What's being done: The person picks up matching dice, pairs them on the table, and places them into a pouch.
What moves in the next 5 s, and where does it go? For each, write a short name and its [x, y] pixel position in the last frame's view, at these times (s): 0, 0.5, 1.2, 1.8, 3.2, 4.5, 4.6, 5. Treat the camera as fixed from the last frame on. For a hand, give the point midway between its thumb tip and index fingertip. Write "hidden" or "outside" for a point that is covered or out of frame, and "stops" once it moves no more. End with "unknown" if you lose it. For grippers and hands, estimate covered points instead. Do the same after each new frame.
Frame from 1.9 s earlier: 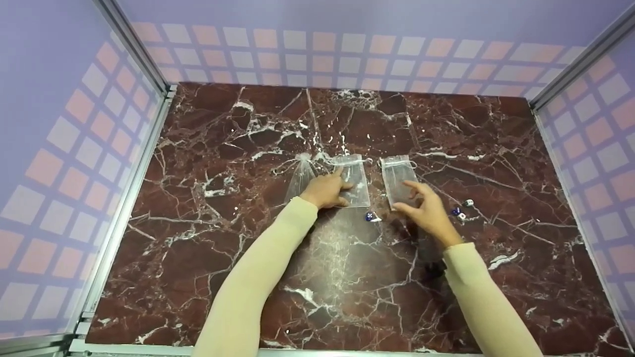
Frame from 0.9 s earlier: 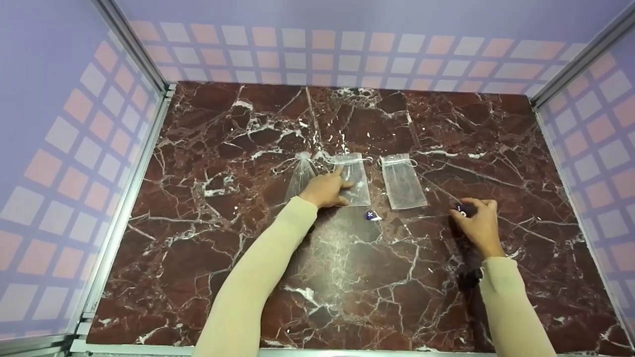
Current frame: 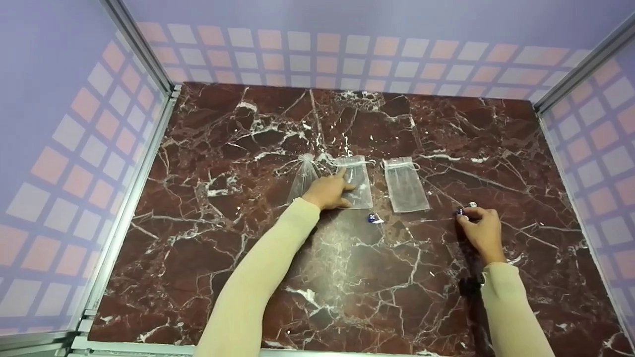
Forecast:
blue die: [459, 211] [452, 203] [400, 210] [377, 220] stops
left hand: [351, 193] [351, 192] [351, 192] [351, 192] [332, 165] [341, 178] [342, 180] [342, 184]
right hand: [458, 211] [450, 202] [397, 209] [374, 216] [373, 214] [374, 187] stops

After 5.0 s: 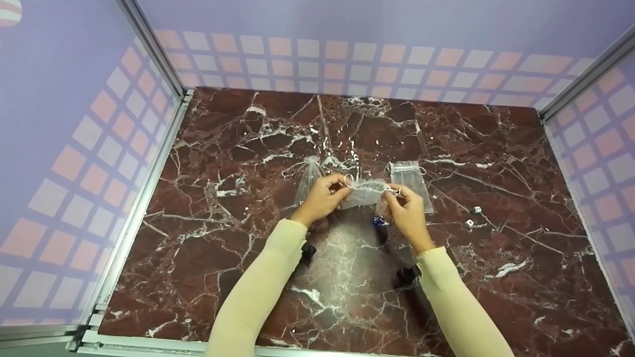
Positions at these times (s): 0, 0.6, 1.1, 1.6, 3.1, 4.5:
blue die: [382, 222] [382, 222] [382, 222] [382, 222] [381, 221] [379, 183]
right hand: [382, 187] [375, 188] [372, 190] [377, 194] [377, 217] [375, 182]

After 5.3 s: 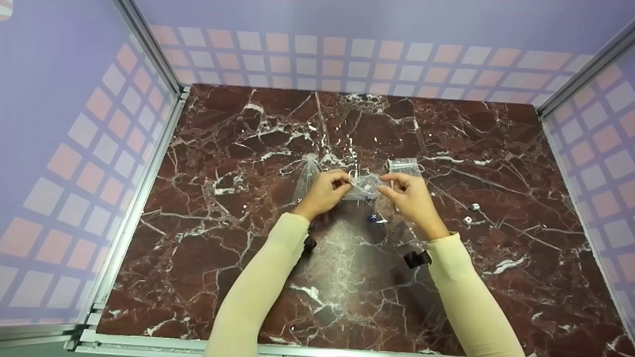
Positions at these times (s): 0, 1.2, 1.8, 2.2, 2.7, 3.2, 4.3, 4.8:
blue die: [373, 217] [373, 217] [374, 216] [373, 216] [373, 216] [372, 214] [370, 197] [373, 177]
right hand: [376, 180] [389, 193] [369, 211] [368, 213] [369, 214] [368, 212] [365, 196] [369, 176]

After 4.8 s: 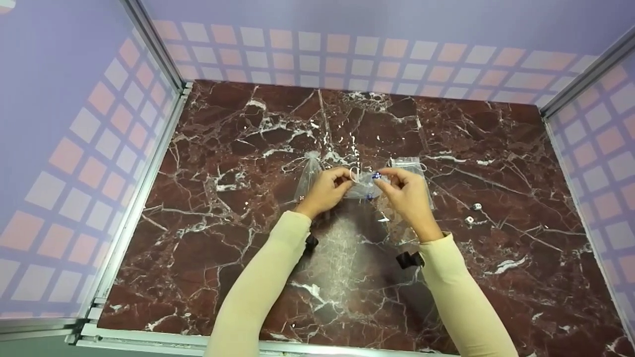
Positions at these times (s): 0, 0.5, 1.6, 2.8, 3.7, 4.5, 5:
blue die: [369, 196] [369, 199] [366, 203] [359, 202] [360, 209] [361, 203] [362, 194]
blue die: [376, 176] [368, 180] hidden [359, 204] [358, 211] [362, 205] [364, 196]
left hand: [351, 179] [350, 180] [349, 176] [330, 176] [317, 173] [315, 155] [337, 166]
right hand: [372, 174] [365, 177] [380, 188] [395, 185] [404, 173] [396, 162] [400, 172]

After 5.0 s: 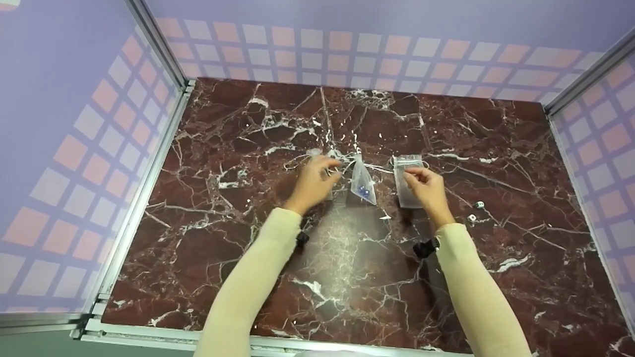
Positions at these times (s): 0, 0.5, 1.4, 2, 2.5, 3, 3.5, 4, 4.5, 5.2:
white die: [471, 217] [471, 217] [471, 218] [472, 218] [460, 214] [423, 213] [383, 226] [373, 227] stops
left hand: [338, 164] [387, 177] [408, 183] [402, 188] stops
right hand: [402, 169] [417, 174] [459, 205] [466, 214] [456, 212] [419, 211] [379, 223] [370, 224] [370, 224] [409, 201]

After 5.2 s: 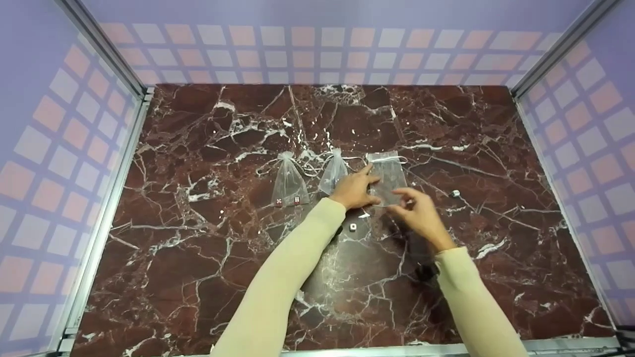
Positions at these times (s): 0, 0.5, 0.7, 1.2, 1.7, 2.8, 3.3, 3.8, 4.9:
white die: [455, 193] [455, 193] [455, 193] [455, 192] [454, 194] [416, 197] [382, 215] [363, 224] [359, 226]
right hand: [386, 197] [428, 177] [443, 180] [451, 190] [451, 191] [412, 196] [379, 214] [360, 222] [386, 202]

